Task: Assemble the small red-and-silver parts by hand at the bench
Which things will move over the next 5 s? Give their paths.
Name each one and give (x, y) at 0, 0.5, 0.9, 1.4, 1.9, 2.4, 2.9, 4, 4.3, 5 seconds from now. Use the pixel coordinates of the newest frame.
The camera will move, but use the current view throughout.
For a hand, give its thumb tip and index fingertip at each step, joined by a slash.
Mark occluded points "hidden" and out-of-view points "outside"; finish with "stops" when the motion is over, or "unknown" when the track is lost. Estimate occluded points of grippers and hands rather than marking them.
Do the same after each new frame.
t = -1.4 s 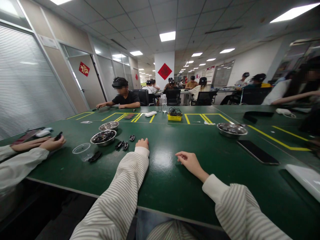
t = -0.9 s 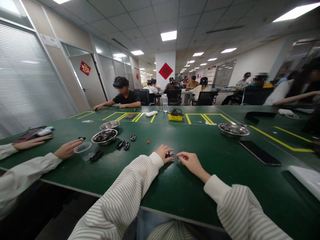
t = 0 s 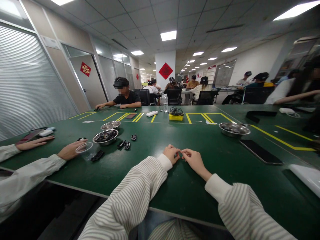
small red plastic part: (177, 155) (179, 156) (179, 155) (179, 151) (180, 151) (172, 148) hidden hidden hidden (177, 157)
left hand: (180, 157)/(183, 153) (173, 159)/(175, 156) (176, 157)/(178, 155) (177, 155)/(179, 152) (178, 154)/(180, 151) (171, 149)/(173, 146) (148, 143)/(149, 141) (156, 144)/(157, 143) (177, 157)/(179, 153) (175, 160)/(175, 157)
right hand: (184, 154)/(181, 154) (180, 158)/(178, 155) (180, 157)/(179, 156) (182, 154)/(179, 152) (182, 154)/(180, 152) (182, 156)/(178, 150) (182, 157)/(178, 153) (181, 158)/(178, 157) (183, 156)/(179, 156) (179, 158)/(177, 158)

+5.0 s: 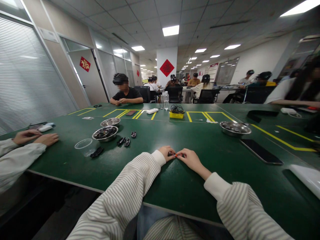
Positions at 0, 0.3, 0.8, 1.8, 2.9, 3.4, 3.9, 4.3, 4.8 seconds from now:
small red plastic part: (177, 155) (177, 156) (179, 151) (179, 152) hidden (150, 140) (150, 140) (156, 142) (165, 146)
left hand: (175, 158)/(175, 155) (176, 157)/(176, 154) (177, 153)/(178, 150) (178, 155)/(179, 151) (151, 142)/(150, 142) (166, 146)/(165, 145) (173, 154)/(174, 150) (154, 142)/(154, 140) (160, 143)/(161, 142)

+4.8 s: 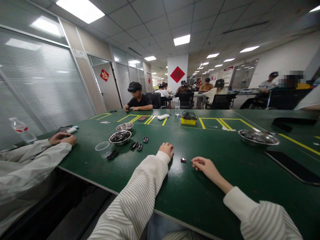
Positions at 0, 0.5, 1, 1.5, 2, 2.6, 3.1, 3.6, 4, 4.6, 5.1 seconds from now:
small red plastic part: (178, 154) (189, 159) (188, 161) (188, 162) (190, 162) (191, 161) (192, 160) (178, 154) (170, 150) (159, 146) (173, 151)
left hand: (172, 150)/(173, 149) (189, 161)/(191, 159) (188, 163)/(187, 157) (187, 163)/(187, 160) (189, 165)/(189, 162) (190, 164)/(191, 160) (190, 161)/(192, 157) (173, 150)/(174, 148) (160, 147)/(161, 146) (182, 160)/(184, 154) (163, 147)/(163, 146)
right hand: (194, 163)/(192, 163) (194, 161)/(193, 161) (194, 162)/(192, 162) (191, 165)/(189, 161) (191, 165)/(190, 164) (193, 162)/(191, 162) (194, 162)/(191, 161) (193, 165)/(189, 156) (193, 165)/(189, 158) (192, 165)/(189, 159) (193, 165)/(189, 161)

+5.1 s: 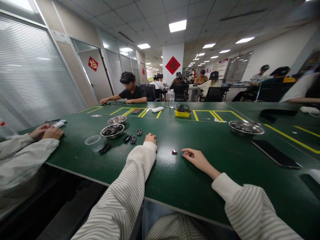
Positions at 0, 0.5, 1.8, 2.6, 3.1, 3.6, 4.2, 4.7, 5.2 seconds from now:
small red plastic part: (166, 143) (183, 149) (183, 149) (184, 148) hidden hidden (154, 137) (167, 143) (184, 150)
left hand: (156, 139)/(157, 138) (181, 151)/(183, 149) (180, 152)/(182, 149) (181, 150)/(183, 146) (154, 138)/(154, 138) (155, 139)/(155, 135) (181, 156)/(181, 151) (157, 139)/(157, 139) (183, 153)/(185, 151)
right hand: (185, 155)/(181, 152) (188, 153)/(184, 151) (183, 151)/(182, 150) (186, 149)/(185, 150) (185, 152)/(183, 153) (185, 152)/(183, 153) (184, 153)/(182, 154) (184, 153)/(182, 154) (188, 148)/(187, 149)

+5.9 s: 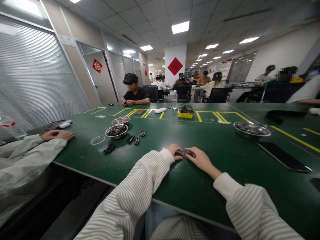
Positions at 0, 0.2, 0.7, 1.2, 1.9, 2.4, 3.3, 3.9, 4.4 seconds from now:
left hand: (183, 159)/(183, 153) (182, 157)/(184, 154) (183, 154)/(184, 154) (183, 156)/(182, 154) (185, 154)/(184, 151) (186, 152)/(184, 150) stops

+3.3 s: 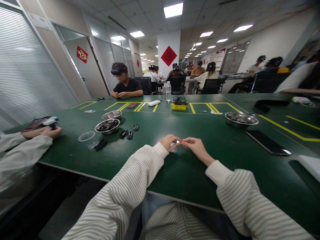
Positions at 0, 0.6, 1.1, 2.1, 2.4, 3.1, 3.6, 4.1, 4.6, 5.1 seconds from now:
small red plastic part: (181, 142) (181, 141) (181, 142) (183, 141) (182, 142) (183, 141) (182, 142) (166, 133) hidden hidden
left hand: (180, 144)/(180, 141) (180, 144)/(180, 140) (180, 144)/(180, 141) (181, 144)/(182, 140) (181, 144)/(182, 140) (181, 144)/(183, 140) (181, 144)/(182, 140) (167, 134)/(167, 133) (153, 133)/(153, 132) (154, 133)/(153, 132)

